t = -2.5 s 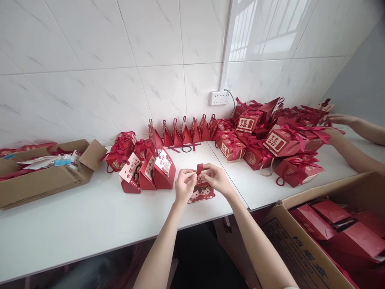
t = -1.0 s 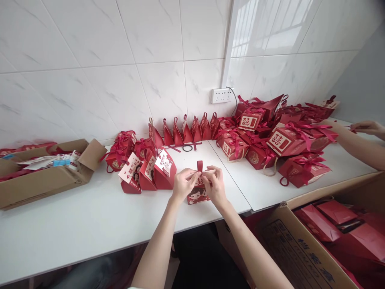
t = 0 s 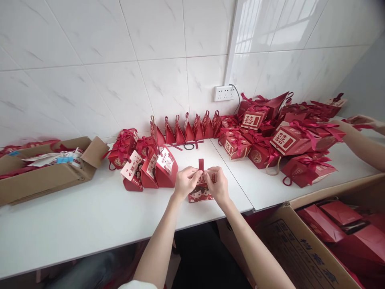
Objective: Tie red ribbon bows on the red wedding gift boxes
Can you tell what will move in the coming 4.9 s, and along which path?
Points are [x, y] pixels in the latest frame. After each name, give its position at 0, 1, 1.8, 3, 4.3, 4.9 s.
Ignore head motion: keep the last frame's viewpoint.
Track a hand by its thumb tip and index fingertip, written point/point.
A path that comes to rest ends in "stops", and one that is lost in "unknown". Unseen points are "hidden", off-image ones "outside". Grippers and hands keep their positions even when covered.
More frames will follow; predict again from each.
red gift box with cartoon couple: [200, 189] [203, 190] [239, 202] hidden hidden hidden
dark red ribbon strap: [201, 165] [200, 169] [210, 166] hidden hidden hidden
left hand: [201, 171]/[202, 175] [200, 175]/[197, 174] [221, 176]/[218, 183] [308, 250]/[319, 240] [307, 250]/[323, 244] [282, 245]/[289, 226]
right hand: [206, 173]/[208, 171] [207, 172]/[206, 170] [254, 221]/[247, 202] unknown

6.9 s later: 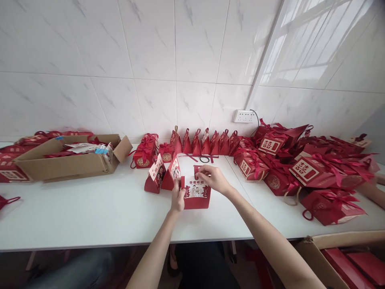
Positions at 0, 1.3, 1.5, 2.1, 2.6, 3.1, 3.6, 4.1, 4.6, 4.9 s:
red gift box with white wedding label: [196, 191] [199, 195] [199, 195] [207, 197] [209, 197] [208, 197] [209, 200] [211, 202] [210, 204] [229, 230]
dark red ribbon strap: [197, 172] [200, 171] [201, 170] [209, 172] [211, 175] [211, 177] [210, 179] [215, 180] [214, 181] [232, 191]
left hand: [184, 188]/[186, 180] [200, 174]/[199, 180] [200, 174]/[200, 179] [208, 175]/[208, 180] [211, 179]/[209, 180] [210, 181]/[209, 182] [210, 183]/[209, 183] [211, 187]/[212, 187] [212, 186]/[212, 187] [228, 196]/[228, 200]
right hand: [197, 174]/[197, 177] [205, 182]/[201, 179] [205, 182]/[201, 180] [214, 182]/[212, 178] [214, 182]/[212, 182] [216, 181]/[211, 183] [215, 180]/[211, 182] [219, 177]/[214, 184] [220, 184]/[216, 181] [236, 199]/[236, 202]

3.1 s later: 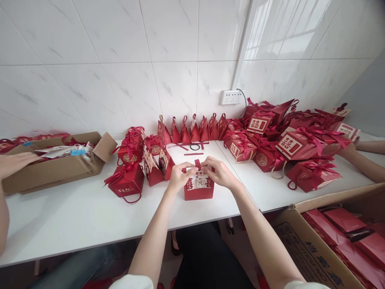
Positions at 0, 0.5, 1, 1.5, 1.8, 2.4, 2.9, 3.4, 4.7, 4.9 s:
red gift box with white wedding label: [199, 184] [200, 186] [202, 189] [203, 191] [222, 215] [283, 245] [296, 231] [325, 263] outside outside
dark red ribbon strap: [198, 165] [197, 166] [201, 166] [201, 168] [217, 175] [278, 190] [275, 173] [293, 191] [380, 203] [377, 202]
left hand: [198, 168]/[198, 169] [198, 170]/[198, 170] [199, 174]/[200, 174] [199, 173]/[200, 174] [214, 180]/[215, 184] [275, 199]/[271, 201] [276, 181]/[271, 182] [296, 185]/[284, 188] outside/[379, 204] outside/[368, 204]
right hand: [203, 168]/[199, 170] [201, 167]/[198, 169] [204, 163]/[201, 171] [206, 170]/[204, 167] [222, 182]/[223, 185] [286, 200]/[289, 209] [324, 234]/[306, 211] [354, 256]/[323, 225] outside outside

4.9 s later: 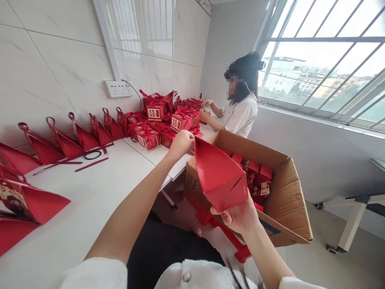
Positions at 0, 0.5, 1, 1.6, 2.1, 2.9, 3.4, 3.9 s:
red gift box with white wedding label: [220, 175] [197, 187] [201, 183] [227, 167] [255, 176] [235, 178] stops
dark red ribbon strap: [196, 144] [186, 144] [195, 150] [210, 140] hidden hidden hidden hidden
left hand: [203, 142]/[196, 146] [188, 136]/[182, 144] [197, 142]/[193, 150] [203, 132]/[205, 141] [209, 172]/[208, 175] stops
right hand: [236, 180]/[211, 186] [216, 198]/[209, 172] [217, 202]/[216, 173] [237, 191]/[231, 177] [263, 184]/[267, 173] [238, 185]/[236, 175] [238, 186]/[236, 178] [235, 180]/[235, 177]

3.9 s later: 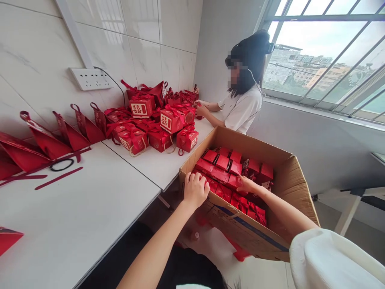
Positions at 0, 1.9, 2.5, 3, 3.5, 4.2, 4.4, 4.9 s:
red gift box with couple portrait: [8, 239] [8, 239] [8, 239] [8, 239] [8, 239] outside [53, 196] [117, 196]
left hand: [207, 182]/[206, 183] [209, 182]/[203, 183] [208, 181]/[203, 183] [174, 190]/[177, 186] outside outside outside [89, 193]/[87, 200]

